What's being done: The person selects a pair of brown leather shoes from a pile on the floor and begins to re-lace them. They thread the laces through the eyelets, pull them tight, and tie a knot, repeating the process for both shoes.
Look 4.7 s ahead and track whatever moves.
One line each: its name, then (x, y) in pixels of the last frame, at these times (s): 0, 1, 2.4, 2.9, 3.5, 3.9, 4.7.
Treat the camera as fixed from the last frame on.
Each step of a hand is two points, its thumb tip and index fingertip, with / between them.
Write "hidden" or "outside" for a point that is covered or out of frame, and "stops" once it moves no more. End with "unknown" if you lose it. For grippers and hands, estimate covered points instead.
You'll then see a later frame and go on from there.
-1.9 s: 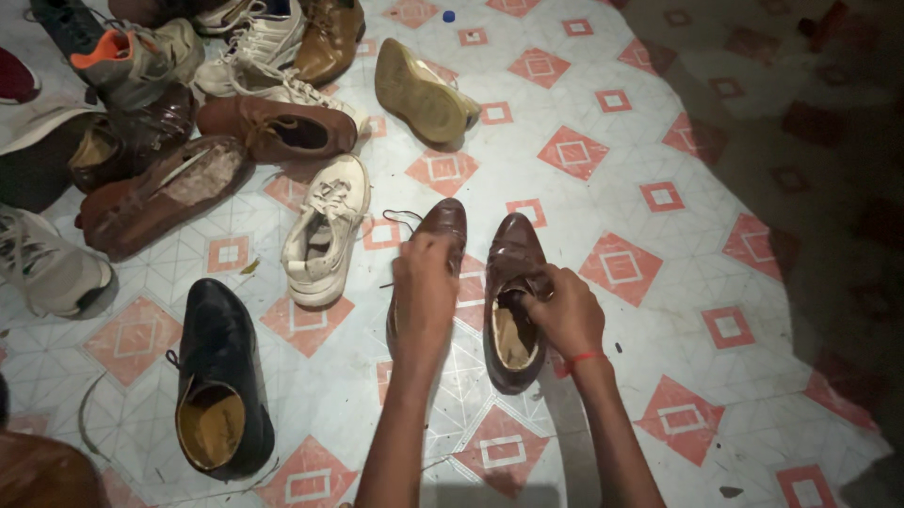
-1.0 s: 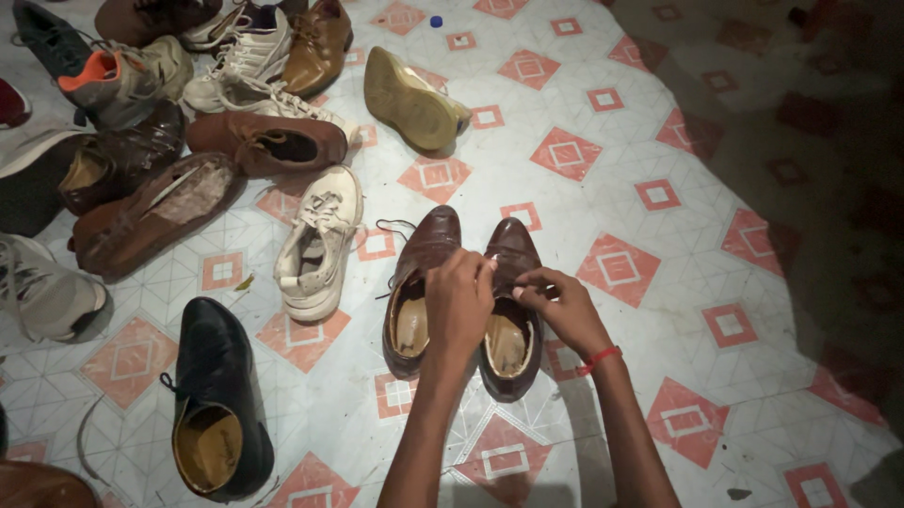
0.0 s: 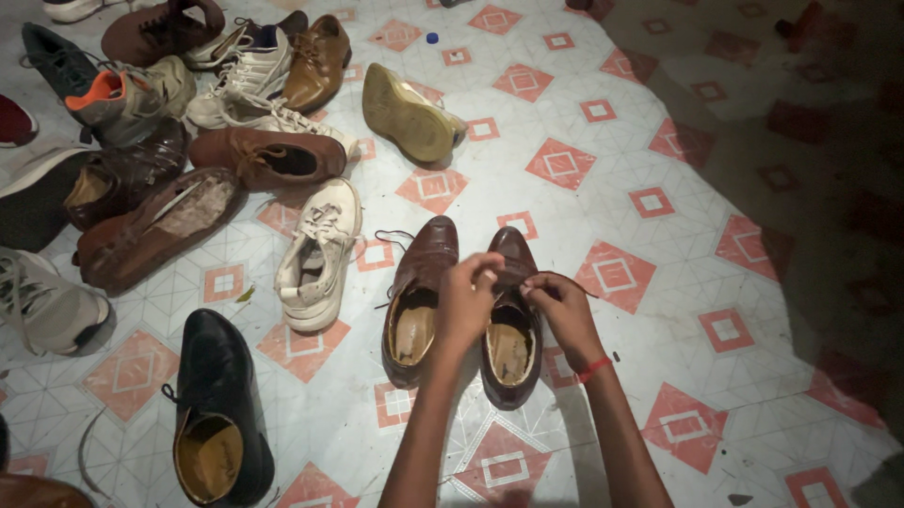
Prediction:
dark brown leather dress shoe: (510, 316) (517, 305) (511, 304) (511, 310) (513, 300) (518, 301) (522, 299)
thin dark shoelace: (551, 278) (553, 271) (560, 285) (563, 286) (515, 283) stops
left hand: (492, 273)/(504, 260) (500, 273)/(496, 268) (511, 300)/(488, 277) (496, 302)/(478, 277) (495, 303)/(485, 292) (489, 300)/(491, 283) (493, 304)/(504, 286)
right hand: (528, 292)/(524, 289) (555, 275)/(557, 268) (591, 261)/(587, 261) (592, 260)/(588, 264) (524, 316)/(545, 290) (548, 321)/(543, 296) (561, 328)/(543, 298)

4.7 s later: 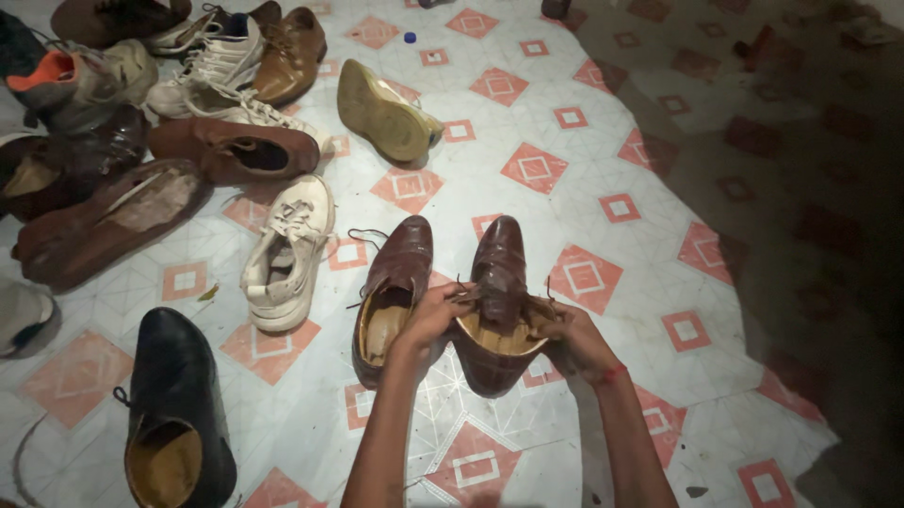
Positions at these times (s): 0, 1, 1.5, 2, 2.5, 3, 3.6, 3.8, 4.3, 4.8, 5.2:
thin dark shoelace: (497, 286) (488, 279) (522, 268) (541, 277) (535, 283) (502, 280) (477, 274) (476, 275) (482, 274) (482, 272) (455, 275)
left hand: (469, 307)/(480, 290) (473, 293)/(462, 286) (468, 292)/(467, 274) (468, 293)/(466, 277) (484, 275)/(477, 275) (489, 267)/(483, 266) (454, 258)/(455, 256) (452, 259)/(452, 255) (487, 258)/(475, 249) (483, 250)/(484, 262) (421, 241)/(430, 249)
right hand: (537, 332)/(519, 303) (500, 290)/(495, 281) (536, 262)/(531, 259) (568, 267)/(567, 264) (564, 272)/(570, 262) (514, 299)/(524, 276) (517, 320)/(537, 274) (519, 318)/(541, 281) (522, 316)/(540, 286) stops

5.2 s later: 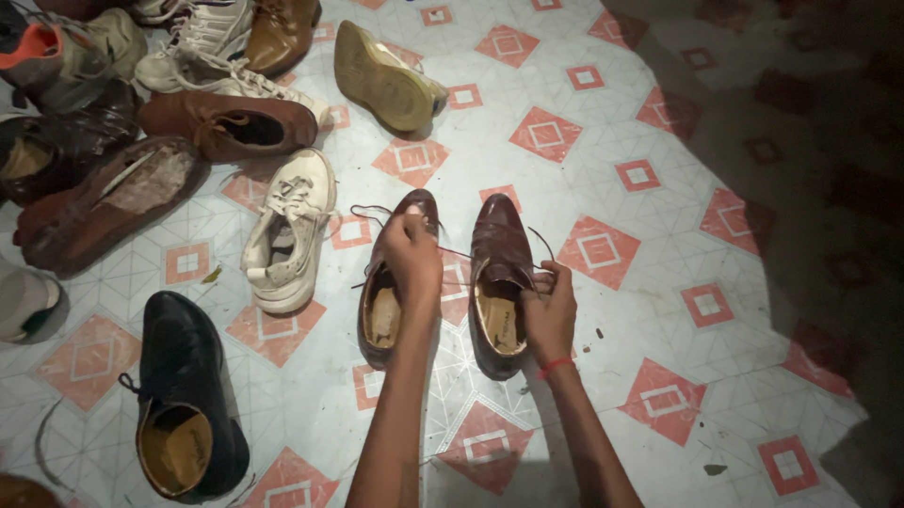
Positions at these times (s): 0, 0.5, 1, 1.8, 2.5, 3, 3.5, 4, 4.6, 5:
dark brown leather dress shoe: (500, 285) (501, 288) (503, 283) (186, 379) outside outside (337, 483) (354, 459) (371, 470) (370, 487)
thin dark shoelace: (459, 253) (461, 243) outside outside outside outside (289, 415) (321, 415) (363, 416) (356, 423)
left hand: (422, 219)/(431, 227) (479, 230)/(457, 222) (502, 256)/(486, 250) (199, 406)/(139, 398) outside outside (282, 484)/(278, 467) (301, 480)/(297, 459) (322, 483)/(313, 457) (325, 475)/(320, 459)
right hand: (528, 292)/(543, 265) (521, 296)/(544, 265) (523, 285)/(544, 260) (225, 357)/(215, 323) outside outside (302, 446)/(301, 430) (379, 459)/(375, 457) (435, 341)/(423, 354) (349, 451)/(352, 426)

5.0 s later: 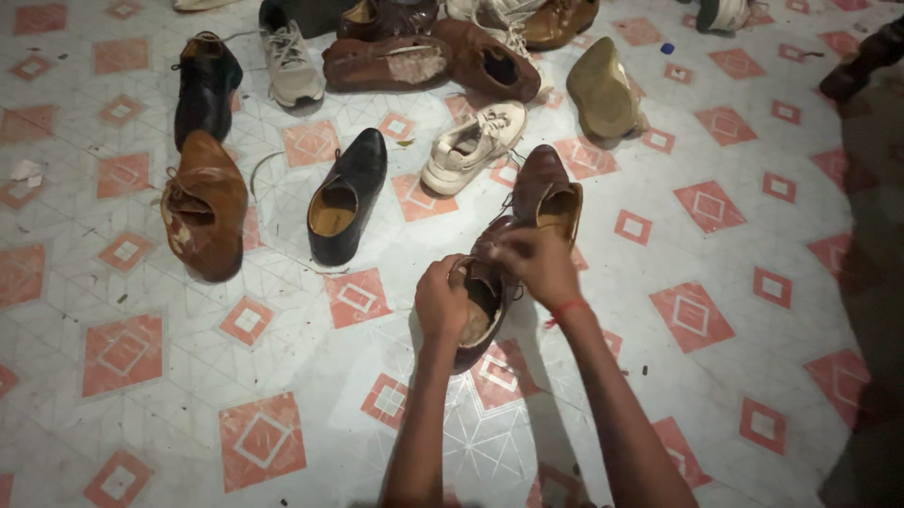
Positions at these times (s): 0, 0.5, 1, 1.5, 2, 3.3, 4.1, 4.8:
dark brown leather dress shoe: (483, 294) (482, 291) (487, 282) (517, 292) (501, 289) (473, 283) stops
thin dark shoelace: (494, 254) (489, 261) (505, 195) (545, 245) hidden (494, 260) (482, 267) (496, 249)
left hand: (460, 267)/(461, 257) (458, 276)/(465, 261) (457, 281)/(465, 260) (473, 286)/(486, 262) (466, 289)/(477, 263) (456, 290)/(471, 274) (475, 294)/(472, 279) (475, 291)/(473, 277)
right hand: (495, 254)/(501, 246) (492, 258)/(489, 267) (529, 152)/(537, 161) (576, 108)/(578, 114) (606, 184)/(603, 189) (495, 284)/(492, 268) (487, 288)/(482, 278) (507, 259)/(505, 245)

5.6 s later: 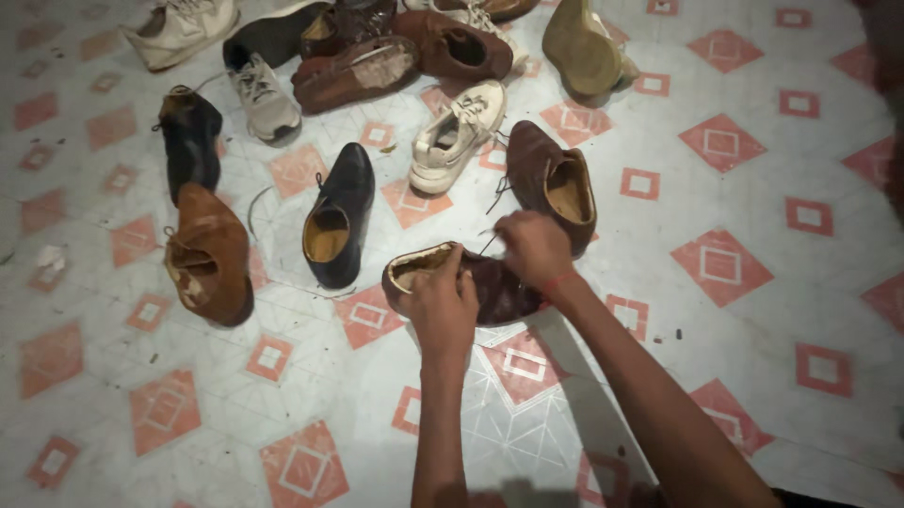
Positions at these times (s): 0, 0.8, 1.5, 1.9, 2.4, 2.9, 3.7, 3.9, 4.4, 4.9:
dark brown leather dress shoe: (466, 285) (473, 285) (476, 262) (560, 245) (565, 254) (563, 269) (586, 276) stops
dark brown leather dress shoe: (551, 183) (551, 183) (552, 176) (592, 106) (470, 274) (475, 289) (527, 267) stops
thin dark shoelace: (489, 243) (657, 157) (658, 200) stops
thin dark shoelace: (500, 190) (500, 190) (500, 190) (500, 190) (500, 190) (500, 190) (500, 190) (513, 145) (527, 143) (572, 84)
left hand: (469, 272)/(458, 245) (476, 296)/(461, 259) (485, 260)/(474, 252) (593, 271)/(598, 261) (471, 286)/(453, 275) (468, 268)/(469, 256) (482, 172)/(491, 169) (488, 182)/(493, 178) (520, 141)/(521, 139) (604, 29)/(598, 22)
right hand: (508, 238)/(498, 233) (680, 125)/(689, 112) (589, 190)/(590, 194) (630, 160)/(625, 176) (505, 282)/(512, 290) (588, 257)/(597, 259) (598, 190)/(592, 172) (581, 181)/(579, 165) (583, 164)/(573, 150) (609, 51)/(605, 58)

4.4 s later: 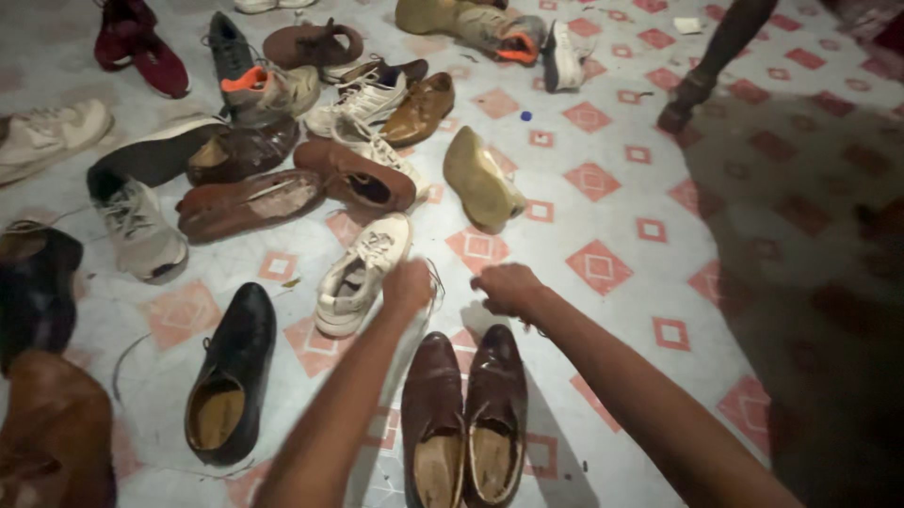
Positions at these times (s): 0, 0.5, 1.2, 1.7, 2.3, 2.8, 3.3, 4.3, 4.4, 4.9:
thin dark shoelace: (434, 286) (475, 280) (620, 221) (668, 238) (597, 234) (632, 236) (629, 221) (608, 346) (598, 344) (640, 381)
left hand: (427, 282)/(426, 279) (498, 230)/(492, 219) (565, 199)/(542, 200) (524, 199)/(507, 194) (478, 160)/(473, 161) (510, 152)/(501, 153) (427, 181)/(414, 181) (612, 285)/(598, 289) (603, 288)/(589, 295) (547, 417)/(521, 401)
right hand: (490, 308)/(479, 292) (505, 245)/(501, 247) (885, 365)/(860, 349) (875, 302)/(868, 304) (681, 267)/(677, 254) (771, 222)/(763, 216) (853, 267)/(851, 263) (613, 292)/(600, 277) (612, 304)/(595, 295) (656, 347)/(650, 346)

